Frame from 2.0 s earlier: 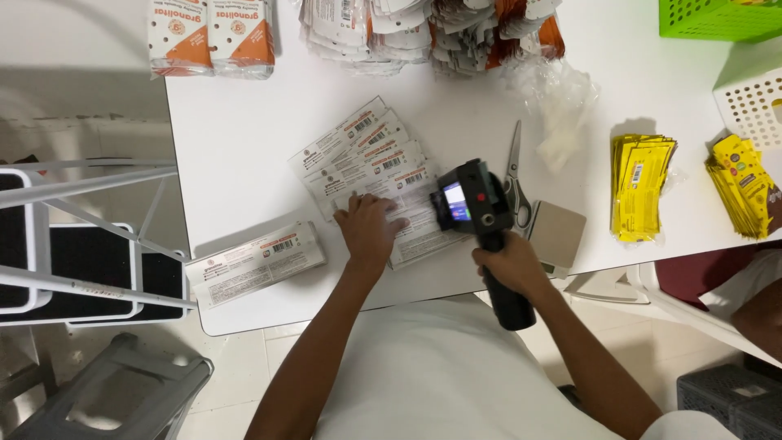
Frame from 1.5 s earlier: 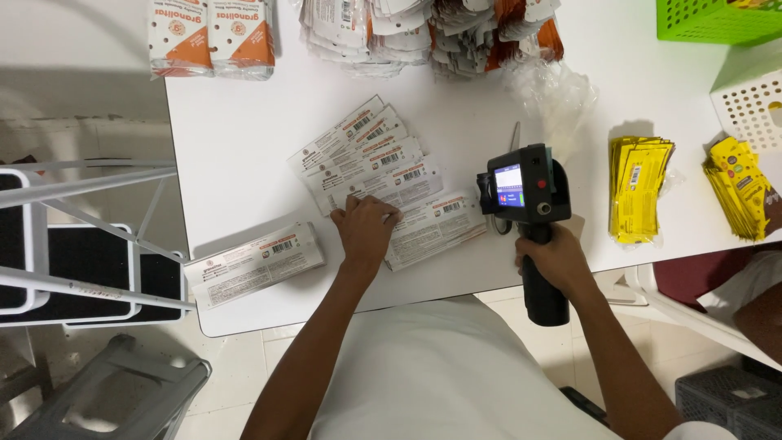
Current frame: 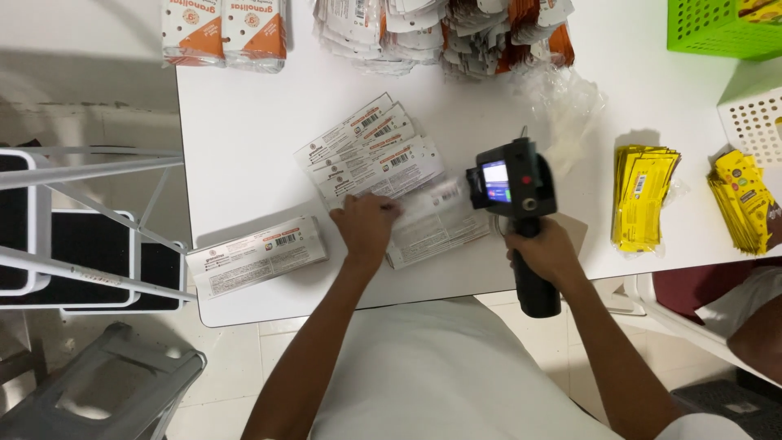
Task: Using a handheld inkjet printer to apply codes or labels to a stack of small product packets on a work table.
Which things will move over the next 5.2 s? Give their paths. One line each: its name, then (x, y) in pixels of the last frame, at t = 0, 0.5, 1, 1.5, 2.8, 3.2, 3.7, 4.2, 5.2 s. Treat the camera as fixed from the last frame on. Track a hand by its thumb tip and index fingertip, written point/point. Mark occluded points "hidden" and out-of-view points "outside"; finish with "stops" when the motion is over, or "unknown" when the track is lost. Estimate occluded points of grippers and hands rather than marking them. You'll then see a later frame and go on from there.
black handheld inkjet printer: (519, 202) (479, 217) (523, 204) (502, 213) (519, 213) (474, 227) (488, 221) (514, 215) (526, 209)
white packet with barcode: hidden hidden hidden hidden hidden hidden (436, 228) (390, 195) (393, 196)
left hand: (398, 210)/(393, 208) (410, 224)/(402, 218) (394, 208)/(388, 202) (405, 222)/(402, 222) (403, 220)/(399, 217) (410, 227)/(402, 221) (407, 220)/(396, 208) (368, 194)/(355, 183) (485, 254)/(479, 242)
right hand: (501, 242)/(510, 246) (469, 256)/(480, 263) (500, 243)/(512, 252) (486, 250)/(498, 255) (497, 251)/(507, 256) (465, 264)/(475, 270) (475, 260)/(485, 268) (496, 255)/(507, 263) (502, 248)/(513, 254)

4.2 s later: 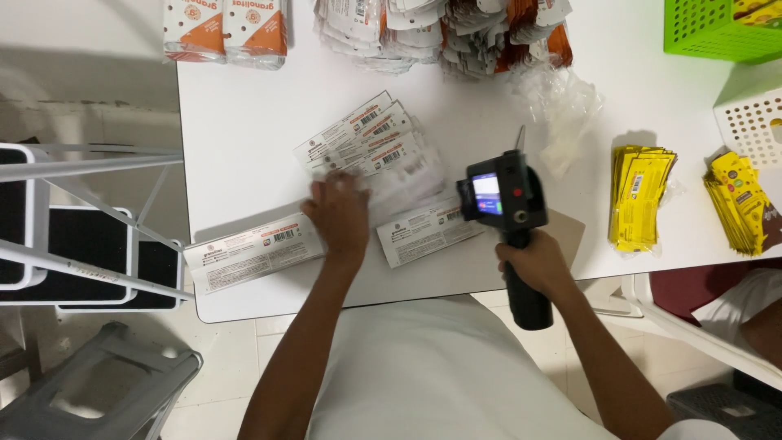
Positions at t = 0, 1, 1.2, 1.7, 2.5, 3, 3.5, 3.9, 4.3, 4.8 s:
black handheld inkjet printer: (510, 214) (521, 207) (524, 207) (527, 212) (507, 202) (468, 216) (477, 214) (518, 203) (469, 213) (527, 200)
left hand: (364, 192)/(352, 182) (478, 247)/(472, 236) (446, 213)/(423, 223) (393, 217)/(393, 212) (393, 218)/(394, 217) (400, 221)/(394, 217) (406, 218)/(397, 209) (386, 206)/(385, 203) (374, 204)/(370, 186) (393, 206)/(386, 207)
right hand: (491, 253)/(502, 261) (497, 246)/(508, 252) (499, 246)/(511, 252) (502, 253)/(514, 257) (490, 241)/(503, 244) (459, 252)/(468, 256) (465, 255)/(474, 259) (491, 241)/(506, 247) (460, 251)/(471, 254) (505, 237)/(517, 244)

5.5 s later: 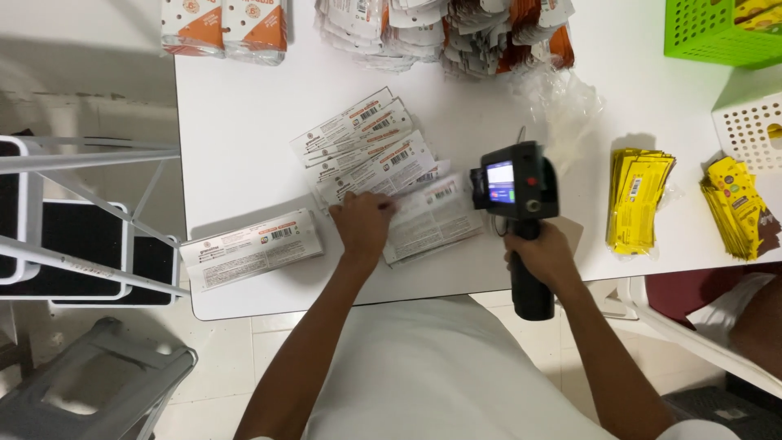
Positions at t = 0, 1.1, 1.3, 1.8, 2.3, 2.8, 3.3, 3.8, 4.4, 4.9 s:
black handheld inkjet printer: (520, 204) (468, 213) (507, 201) (473, 215) (472, 214) (468, 219) (531, 218) (530, 228) (471, 231) (507, 230)
fanned pile of white packets: (364, 150) (364, 150) (364, 150) (364, 150) (364, 150) (364, 150) (373, 152) (361, 128) stops
white packet with barcode: hidden hidden hidden hidden hidden hidden (430, 230) (430, 230) (430, 230) (383, 169)
left hand: (393, 209)/(388, 207) (400, 217)/(396, 218) (398, 210)/(395, 213) (397, 220)/(394, 220) (411, 223)/(399, 210) (410, 223)/(403, 217) (397, 200)/(392, 164) (426, 258)/(428, 205) (406, 233)/(403, 217) (387, 206)/(377, 184)
right hand: (498, 242)/(509, 248) (464, 253)/(472, 254) (491, 241)/(501, 246) (465, 252)/(476, 257) (466, 252)/(475, 259) (461, 256)/(470, 261) (507, 259)/(516, 264) (498, 267)/(511, 269) (457, 267)/(471, 269) (486, 266)/(493, 272)

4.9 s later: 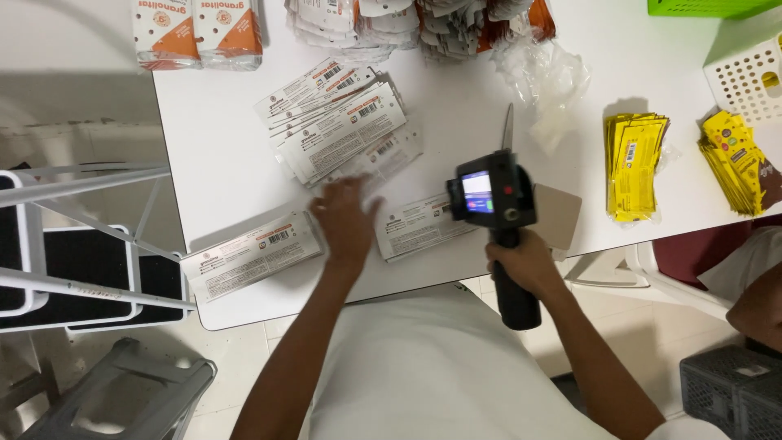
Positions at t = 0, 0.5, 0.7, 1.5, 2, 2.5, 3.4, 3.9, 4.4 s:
black handheld inkjet printer: (499, 214) (508, 204) (515, 209) (529, 200) (520, 203) (509, 211) (462, 212) (499, 206) (506, 202)
white packet with barcode: (423, 225) (423, 225) (386, 186) (359, 175) (359, 175) hidden hidden hidden hidden
white packet with barcode: hidden hidden (423, 224) (423, 224) (423, 224) (382, 169) (368, 170) hidden hidden
left hand: (378, 203)/(366, 181) (399, 225)/(396, 214) (368, 200)/(359, 186) outside/(558, 366) (411, 218)/(393, 208) (371, 186)/(360, 168) (399, 219)/(389, 209) (358, 193)/(354, 178) (370, 199)/(369, 195)
right hand: (481, 252)/(490, 257) (490, 241)/(500, 242) (495, 246)/(503, 249) (506, 239)/(512, 244) (499, 245)/(507, 246) (489, 249)/(497, 251) (453, 251)/(465, 253) (481, 243)/(490, 248) (485, 242)/(495, 248)

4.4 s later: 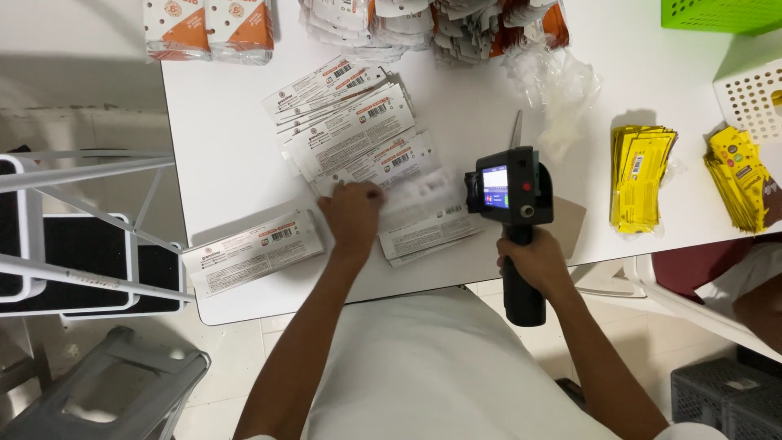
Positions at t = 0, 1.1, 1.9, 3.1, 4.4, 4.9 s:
black handheld inkjet printer: (513, 210) (501, 210) (509, 208) (473, 218) (505, 204) (469, 211)
left hand: (376, 199)/(375, 195) (390, 213)/(390, 215) (396, 219)/(391, 216) (401, 221)/(392, 213) (397, 218)/(393, 216) (399, 215)/(388, 205)
right hand: (491, 249)/(500, 256) (486, 247)/(497, 251) (484, 246)/(495, 251) (461, 256)/(472, 257) (484, 241)/(497, 249) (455, 250)/(469, 255)

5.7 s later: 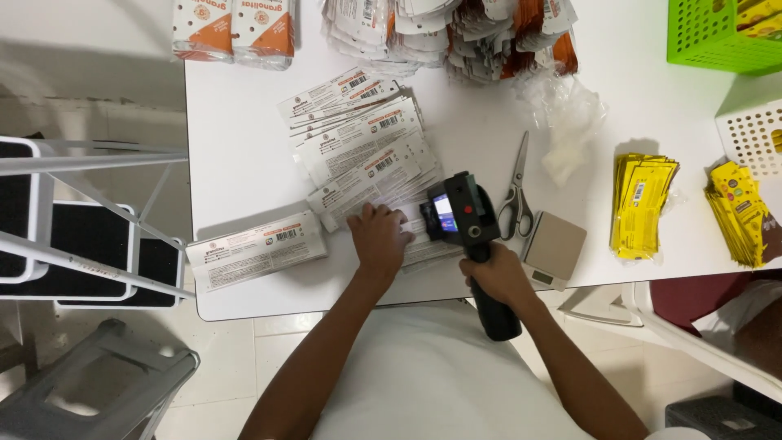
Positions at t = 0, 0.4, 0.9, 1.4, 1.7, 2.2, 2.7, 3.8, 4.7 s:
black handheld inkjet printer: (468, 232) (528, 222) (476, 234) (529, 222) (504, 229) (511, 220) (498, 226) (488, 228) (537, 236)
left hand: (409, 236)/(402, 225) (403, 228)/(400, 229) (408, 235)/(399, 222) (400, 229)/(397, 230) (384, 212)/(374, 199) (402, 231)/(400, 228) (388, 212)/(380, 201) (405, 235)/(400, 225) (390, 228)/(389, 226)
right hand: (460, 269)/(470, 271) (501, 256)/(515, 263) (463, 268)/(476, 274) (504, 257)/(516, 264) (485, 265)/(496, 273) (493, 259)/(502, 260) (481, 264)/(490, 267) (477, 265)/(488, 268) (514, 277)/(524, 278)

